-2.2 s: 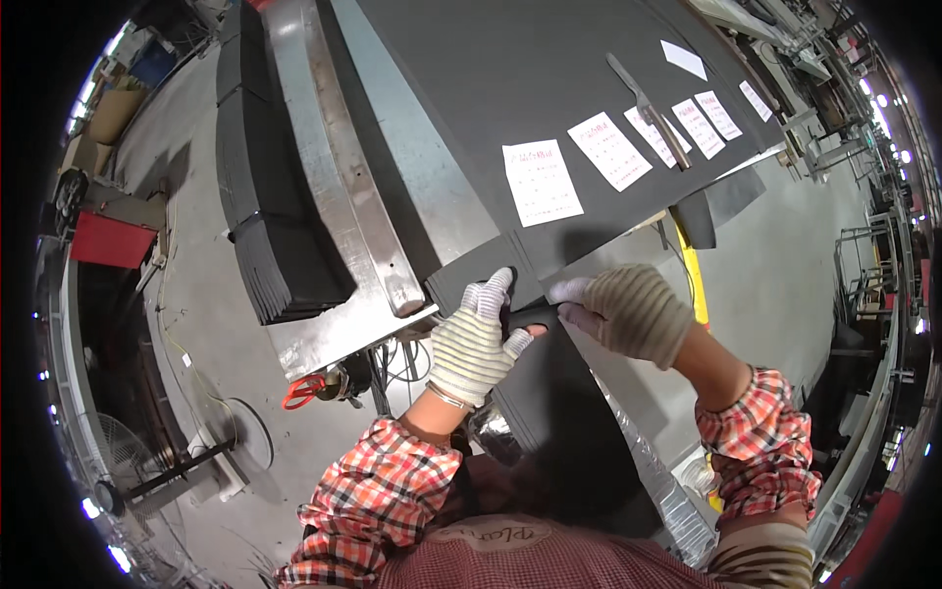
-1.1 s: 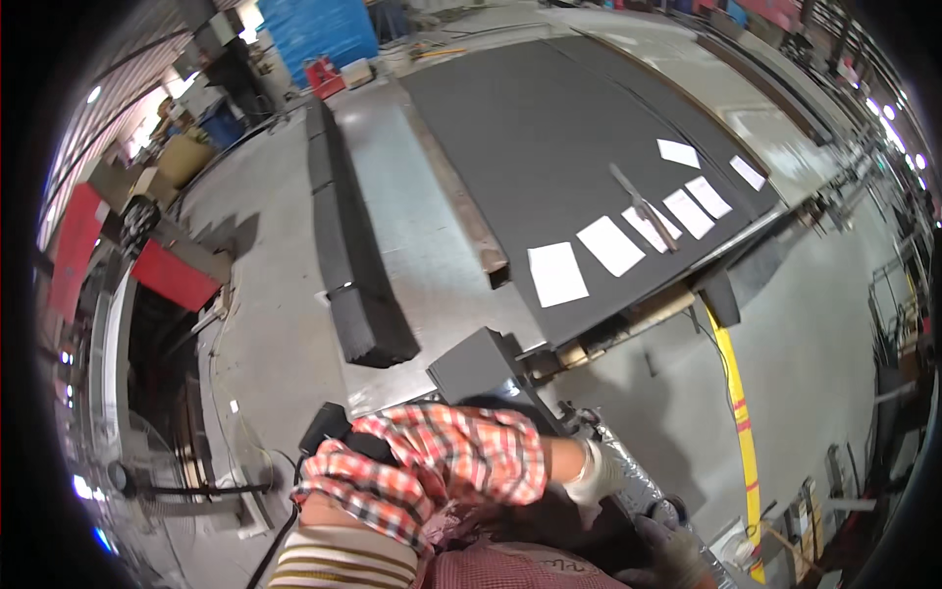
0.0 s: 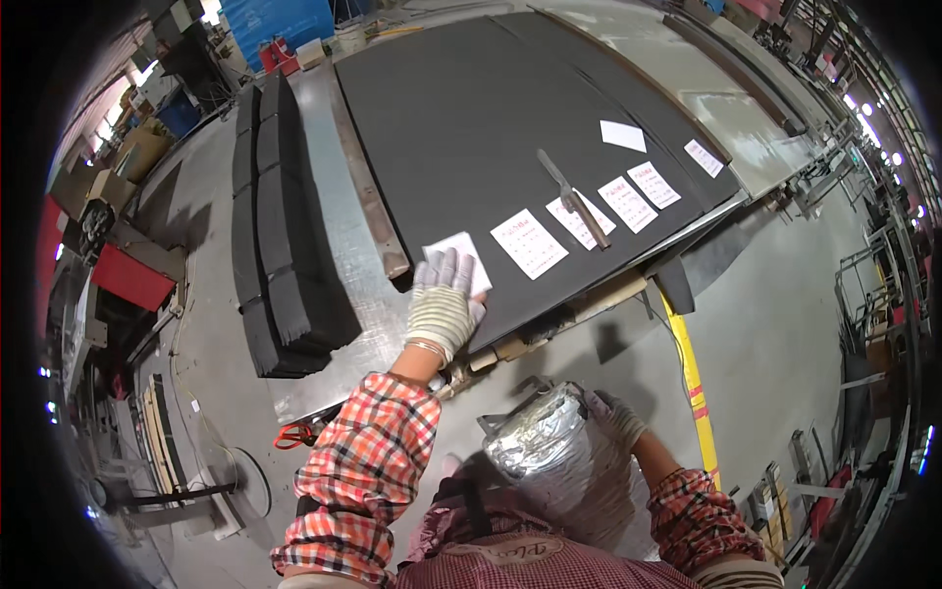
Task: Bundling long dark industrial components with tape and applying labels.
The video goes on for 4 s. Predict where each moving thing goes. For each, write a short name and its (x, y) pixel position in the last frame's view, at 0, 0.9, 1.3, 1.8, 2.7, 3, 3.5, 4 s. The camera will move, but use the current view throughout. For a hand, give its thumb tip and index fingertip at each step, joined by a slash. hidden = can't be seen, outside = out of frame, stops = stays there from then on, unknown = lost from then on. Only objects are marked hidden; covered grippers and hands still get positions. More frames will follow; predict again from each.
bundle of long dark strips: (405, 191) (423, 224) (443, 252) (458, 295) (465, 300) (469, 301) (486, 336) (498, 362)
black tape roll: hidden hidden hidden (441, 423) (534, 362) (531, 375) (483, 395) (434, 413)
white label with red print: (459, 258) (487, 318) (498, 340) (504, 377) (502, 355) (516, 365) (558, 445) (607, 517)
left hand: (483, 301)/(472, 259) (495, 301)/(472, 256) (504, 396)/(487, 388) (460, 423)/(452, 417) (537, 383)/(522, 363) (543, 392)/(523, 353) (534, 482)/(504, 428) (450, 405)/(445, 411)
right hand: (590, 397)/(587, 399) (554, 335)/(549, 349) (551, 383)/(565, 374) (566, 384)/(548, 354) (521, 417)/(541, 356) (559, 369)/(550, 356) (584, 441)/(590, 404) (564, 347)/(560, 333)

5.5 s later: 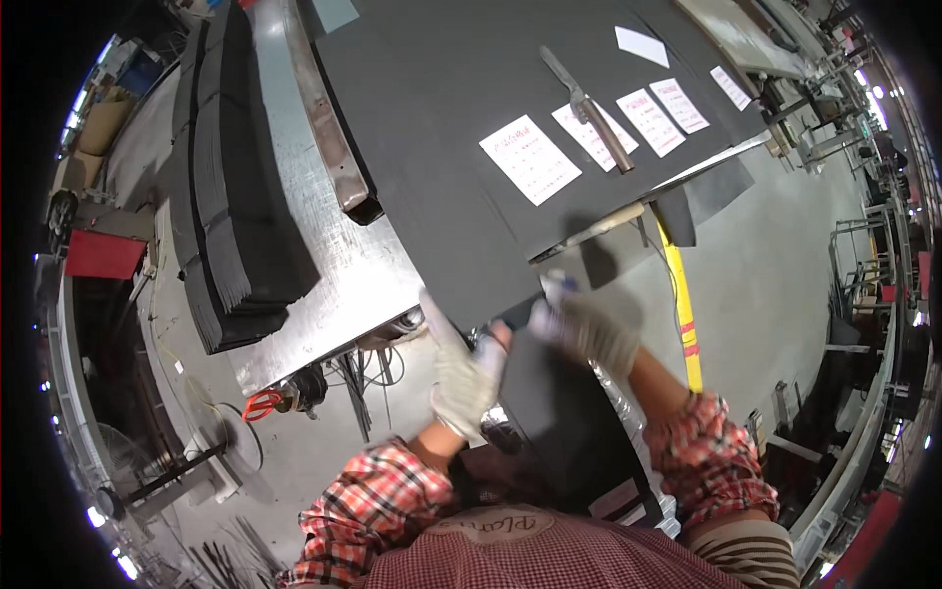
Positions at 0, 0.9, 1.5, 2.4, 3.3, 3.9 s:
bundle of long dark strips: (493, 302) (512, 327) (510, 327) (531, 349) (538, 372) (538, 380)
black tape roll: hidden hidden (541, 319) hidden (425, 352) (391, 336)
left hand: (508, 333)/(447, 292) (466, 334)/(487, 337) (533, 330)/(521, 309) (502, 367)/(455, 329) (441, 346)/(438, 351) (380, 340)/(399, 341)
right hand: (534, 320)/(534, 303) (549, 302)/(535, 300) (549, 352)/(558, 292) (555, 313)/(573, 317) (554, 283)/(546, 276) (476, 360)/(508, 271)

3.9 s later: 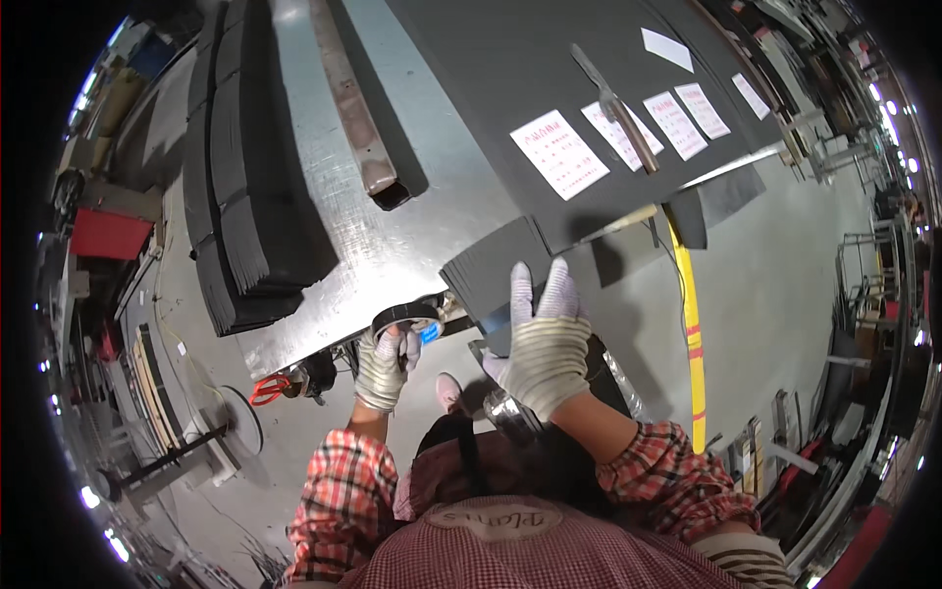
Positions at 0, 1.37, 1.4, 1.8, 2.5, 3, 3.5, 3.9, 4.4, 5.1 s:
long rusty metal bar: (350, 100) (461, 39) (514, 73) stops
bundle of long dark strips: (552, 375) (558, 388) (560, 388) (555, 400) (307, 89) stops
bundle of long dark strips: hidden hidden hidden hidden (489, 69) (471, 86) (500, 112) (527, 154) (539, 189) (555, 185)
black tape roll: (408, 325) (657, 394) (657, 402) (705, 499) (639, 316) (634, 327) (603, 327) (572, 327) (522, 326) (591, 290)
white label with red print: (559, 153) (559, 153) (559, 153) (559, 153) (568, 142) (567, 158) (566, 173) (594, 275) (591, 280) (596, 250)
left hand: (397, 330)/(414, 331) (523, 150)/(481, 111) (542, 150)/(507, 105) (500, 381)/(565, 341) (575, 226)/(576, 153) (559, 164)/(545, 113) (578, 219)/(544, 167) (578, 351)/(561, 338) (542, 322)/(534, 329) (595, 302)/(593, 282)
right hand: (492, 353)/(530, 265) (641, 425)/(647, 377) (629, 451)/(645, 396) (646, 548)/(677, 498) (637, 305)/(620, 309) (630, 320)/(626, 317) (618, 237)/(613, 242) (653, 332)/(655, 316) (641, 277)/(631, 268) (577, 323)/(620, 243)

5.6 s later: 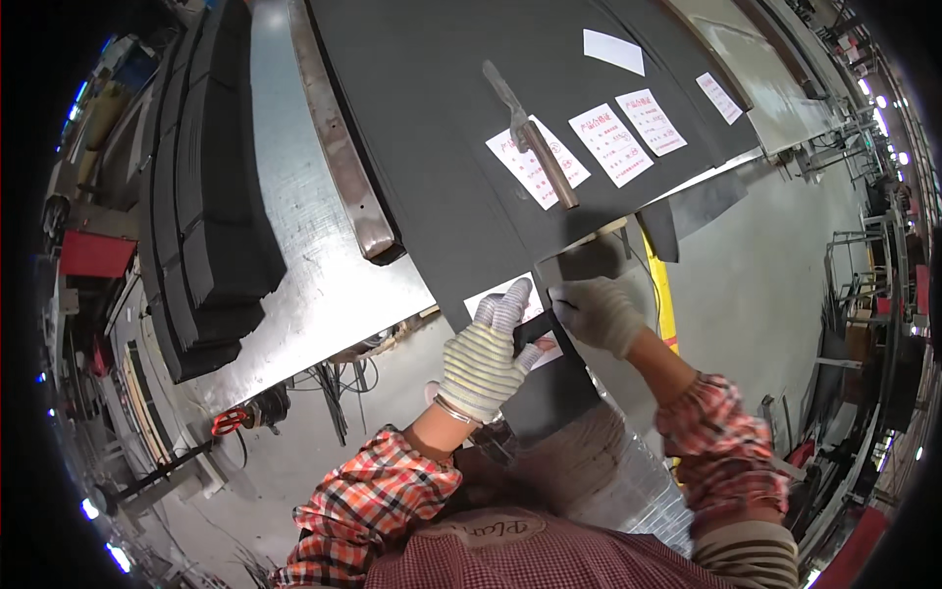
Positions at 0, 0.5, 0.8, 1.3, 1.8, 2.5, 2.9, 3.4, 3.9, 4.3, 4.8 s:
bundle of long dark strips: (456, 236) (490, 290) (500, 305) (505, 312) (503, 299) (509, 322) (514, 318) (514, 318) (503, 347) (518, 324) (526, 358)
black tape roll: (530, 331) (461, 366) (404, 393) (483, 349) (539, 315) (521, 340) (506, 361) (516, 323) (522, 298) (523, 316) hidden
white label with red print: (515, 317) (598, 463) (614, 487) (614, 487) (614, 487) (618, 493) hidden hidden hidden hidden hidden
left hand: (544, 348)/(524, 290) (523, 481)/(512, 436) (443, 399)/(419, 398) (462, 333)/(482, 349) (528, 323)/(519, 300) (514, 355)/(446, 304) (492, 398)/(461, 386) (453, 333)/(486, 349) (513, 322)/(508, 296) (538, 337)/(516, 284) (520, 456)/(490, 406)
right hand: (563, 310)/(564, 303) (603, 425)/(608, 380) (590, 420)/(528, 341) (544, 320)/(551, 272) (545, 353)/(589, 255) (555, 335)/(563, 315) (580, 507)/(462, 381) (547, 299)/(529, 294) (479, 374)/(523, 293) (560, 301)/(561, 286) (576, 377)/(596, 353)

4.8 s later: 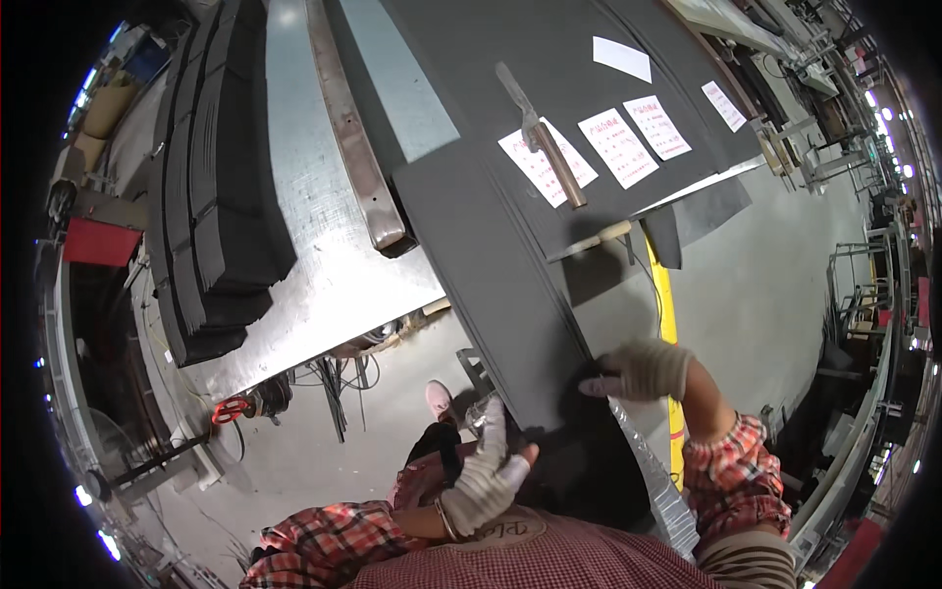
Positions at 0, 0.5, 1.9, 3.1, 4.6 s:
bundle of long dark strips: (530, 353) (547, 370) (546, 376) (552, 382) (374, 219)
black tape roll: hidden hidden (432, 355) (522, 310) (512, 322)
left hand: (521, 450)/(493, 400) (494, 328)/(465, 306) (444, 353)/(438, 361) (536, 333)/(511, 273) (405, 392)/(391, 326)
right hand: (578, 374)/(598, 352) (556, 295)/(564, 291) (578, 278)/(564, 274) (562, 299)/(566, 292) (440, 374)/(482, 308)

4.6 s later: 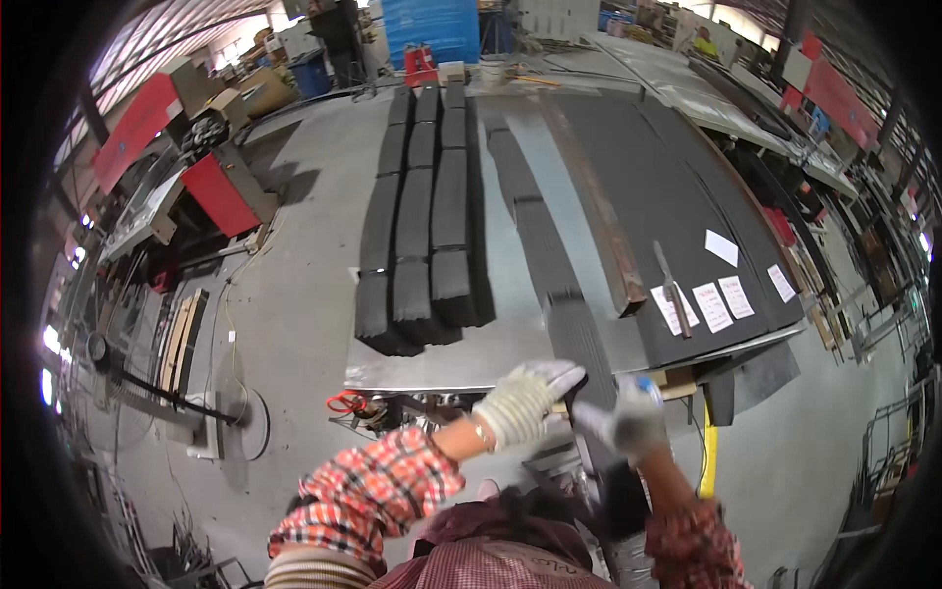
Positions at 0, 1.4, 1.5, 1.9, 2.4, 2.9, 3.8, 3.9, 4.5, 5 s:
bundle of long dark strips: (567, 309) (545, 287) stops
left hand: (564, 418)/(583, 367) (351, 288)/(358, 289) (359, 284)/(365, 286) (399, 516)/(398, 515) (466, 439)/(469, 431) (469, 409)/(466, 406) (469, 405)/(459, 404) (471, 403)/(460, 402) (466, 389)/(455, 387) (494, 488)/(492, 484)
right hand: (586, 415)/(623, 381) (554, 402)/(573, 389) (556, 406)/(578, 399) (479, 389)/(489, 361) outside/(485, 588) (452, 585)/(463, 586) (496, 543)/(503, 543) (492, 547)/(500, 546) (460, 554)/(465, 556) (519, 492)/(533, 483)

